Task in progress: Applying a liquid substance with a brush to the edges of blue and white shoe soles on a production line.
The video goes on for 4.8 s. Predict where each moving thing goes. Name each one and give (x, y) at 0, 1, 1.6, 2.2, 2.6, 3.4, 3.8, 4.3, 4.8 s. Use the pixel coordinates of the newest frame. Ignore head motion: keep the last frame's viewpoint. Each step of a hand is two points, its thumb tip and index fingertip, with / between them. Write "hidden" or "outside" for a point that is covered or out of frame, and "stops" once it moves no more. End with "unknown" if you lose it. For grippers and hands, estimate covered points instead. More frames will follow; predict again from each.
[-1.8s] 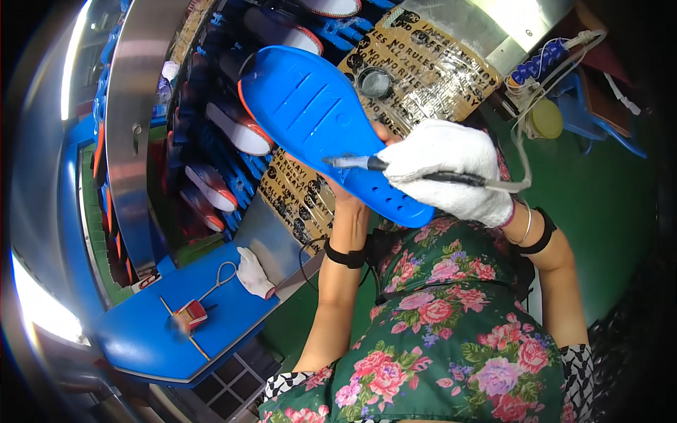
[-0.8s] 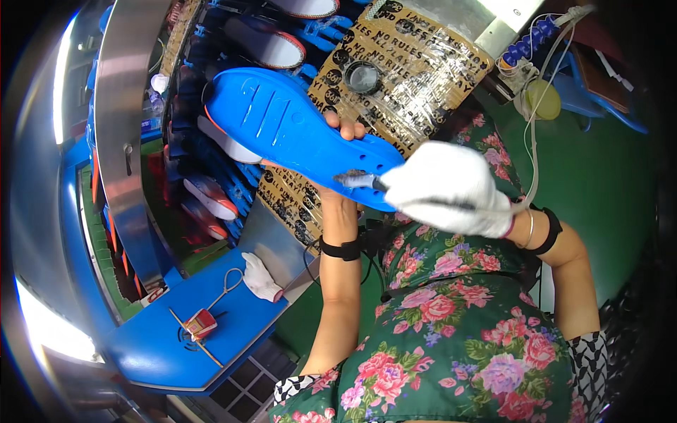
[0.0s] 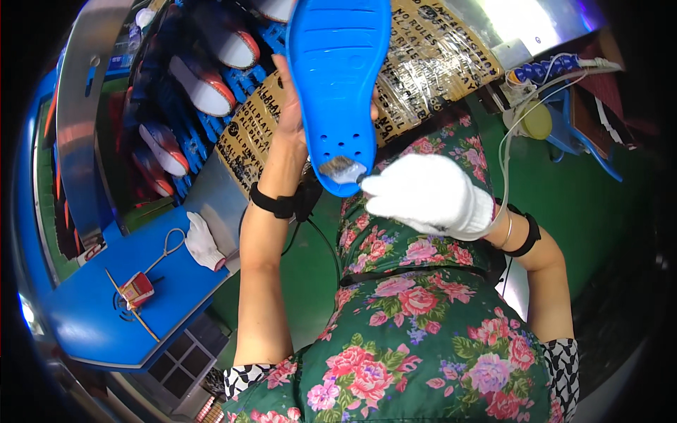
glue brush with hose: (365, 182) (355, 124) (312, 21) (325, 75) (323, 113) (356, 146) (363, 172) (376, 137) (368, 186)
blue shoe sole: (338, 90) (309, 135) (346, 99) (333, 94) (297, 66) (285, 48) (306, 40) (356, 56) (365, 49)
left hand: (262, 65)/(366, 57) (268, 161)/(320, 123) (301, 139)/(375, 98) (311, 131)/(358, 95) (272, 111)/(322, 60) (241, 100)/(333, 30) (248, 91)/(344, 32) (256, 73)/(363, 37) (285, 60)/(374, 44)
right hand: (389, 208)/(376, 203) (374, 120)/(361, 108) (363, 68)/(342, 34) (365, 122)/(340, 102) (367, 129)/(352, 109) (385, 179)/(376, 169) (392, 189)/(386, 182) (405, 163)/(397, 153) (401, 191)/(398, 185)

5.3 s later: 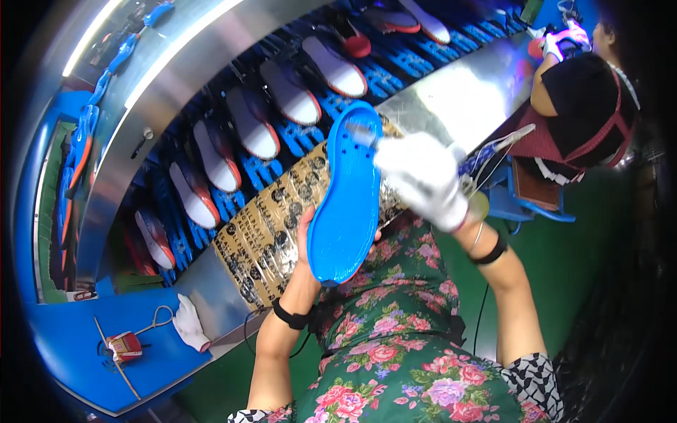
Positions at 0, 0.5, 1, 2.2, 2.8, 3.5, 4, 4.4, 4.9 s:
glue brush with hose: (381, 146) (396, 198) (377, 201) (400, 184) (406, 183) (402, 181) (377, 189) (366, 180) (362, 168)
blue shoe sole: (349, 198) (212, 203) (98, 113) stops
blue shoe sole: hidden outside outside outside outside outside outside (117, 67) (251, 206)
left hand: (308, 202)/(362, 199) (162, 289)/(228, 193) (82, 159)/(118, 114) outside unknown
right hand: (388, 178)/(379, 169) (411, 202)/(407, 187) (384, 205)/(379, 194) (412, 186)/(409, 177) (415, 188)/(413, 178) (415, 183)/(411, 172) (391, 188)/(387, 178) (381, 178)/(377, 168) (381, 165)/(372, 153)

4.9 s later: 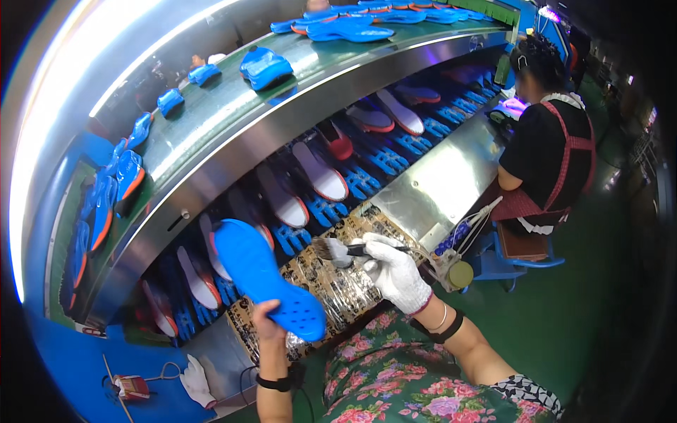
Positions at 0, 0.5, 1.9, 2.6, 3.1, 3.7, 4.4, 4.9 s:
glue brush with hose: (358, 250) (321, 280) (317, 310) (326, 327) (333, 322) (340, 323) (337, 336) (343, 306)
blue shoe sole: (267, 279) (328, 301) (311, 294) (300, 295) (293, 290) (291, 293) (319, 289) (280, 310)
left hand: (273, 300)/(275, 271) (285, 301)/(311, 275) (291, 304)/(323, 283) (282, 301)/(329, 292) (270, 297)/(314, 286) (259, 293)/(302, 278) (274, 268)/(332, 269) (259, 317)/(272, 300)
right hand: (372, 246)/(364, 237) (334, 289)/(329, 274) (334, 331)/(321, 321) (343, 335)/(335, 331) (348, 338)/(340, 333) (355, 335)/(351, 329) (354, 347)/(349, 344) (354, 304)/(350, 298)

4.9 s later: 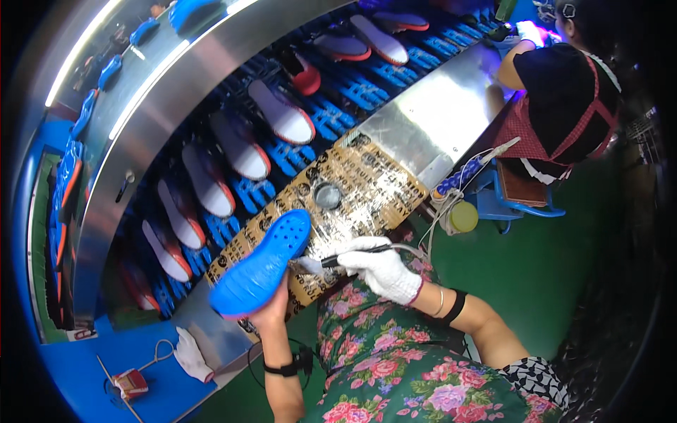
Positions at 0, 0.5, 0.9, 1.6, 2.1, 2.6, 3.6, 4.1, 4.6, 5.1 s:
glue brush with hose: (331, 261) (311, 258) (292, 214) (304, 237) (306, 279) (317, 271) (329, 294) (322, 292) (328, 242) (315, 235)
blue shoe sole: (261, 266) (297, 269) (311, 254) (284, 240) (265, 219) (262, 219) (305, 225) (307, 215) (276, 241) (77, 144)
left hand: (239, 278)/(251, 256) (269, 295)/(318, 256) (291, 281)/(333, 246) (265, 261)/(300, 221) (253, 249)/(299, 197) (239, 245)/(294, 193) (256, 237)/(314, 209) (258, 229)/(302, 206) (243, 267)/(301, 231) (56, 211)/(84, 148)
right hand: (343, 259)/(338, 251) (329, 267)/(323, 252) (319, 244)/(308, 231) (324, 260)/(319, 252) (331, 288)/(320, 280) (340, 291)/(333, 286) (358, 314)/(343, 311) (344, 305)/(339, 301) (351, 239)/(346, 228) (331, 235)/(324, 225)

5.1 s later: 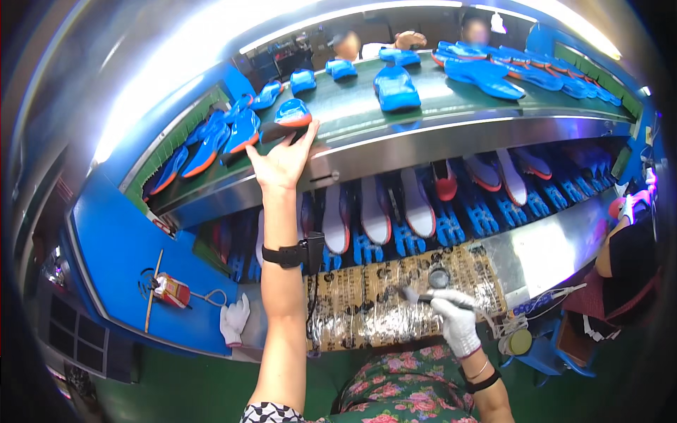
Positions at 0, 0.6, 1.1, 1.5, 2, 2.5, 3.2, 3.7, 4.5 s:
glue brush with hose: (426, 298) (445, 300) (472, 301) (458, 291) (446, 271) (422, 300) (419, 330) (428, 322) (412, 348)
blue shoe sole: (396, 89) (388, 89) (372, 176) (421, 305) (422, 316) (413, 305) (404, 296) (388, 283) (405, 278)
left hand: (248, 140)/(300, 123) (391, 109)/(379, 95) (374, 226)/(343, 183) (409, 293)/(432, 289) (392, 300)/(424, 290) (384, 298)/(413, 291) (377, 286)/(430, 301) (368, 282)/(418, 287) (375, 252)/(432, 266)
right hand: (437, 303)/(436, 294) (455, 303)/(455, 295) (482, 306)/(482, 296) (467, 300)/(466, 286) (446, 298)/(447, 283) (427, 325)/(423, 313) (428, 344)/(427, 337) (431, 342)/(432, 336) (419, 362)/(417, 354)

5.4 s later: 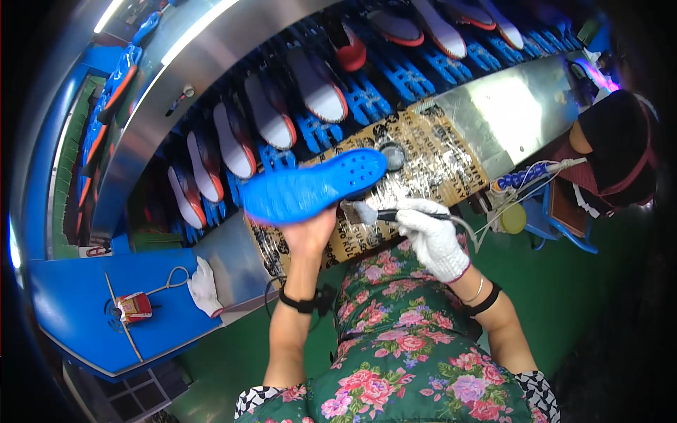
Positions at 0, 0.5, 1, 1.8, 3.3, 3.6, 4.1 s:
glue brush with hose: (388, 215) (375, 195) (376, 165) (362, 212) (381, 245) (390, 243) (389, 209)
blue shoe sole: (312, 188) (348, 205) (376, 200) (336, 165) (392, 151) (376, 143) (325, 162)
left hand: (284, 195)/(304, 173) (317, 234)/(369, 202) (346, 224)/(390, 204) (311, 193)/(369, 153) (326, 151)/(390, 148) (321, 152)/(382, 145) (277, 192)/(347, 161)
right hand: (405, 216)/(398, 205) (392, 206)/(388, 185) (391, 203)/(376, 189) (387, 225)/(384, 212) (400, 267)/(392, 265) (405, 248)/(403, 235) (407, 217)/(407, 209)

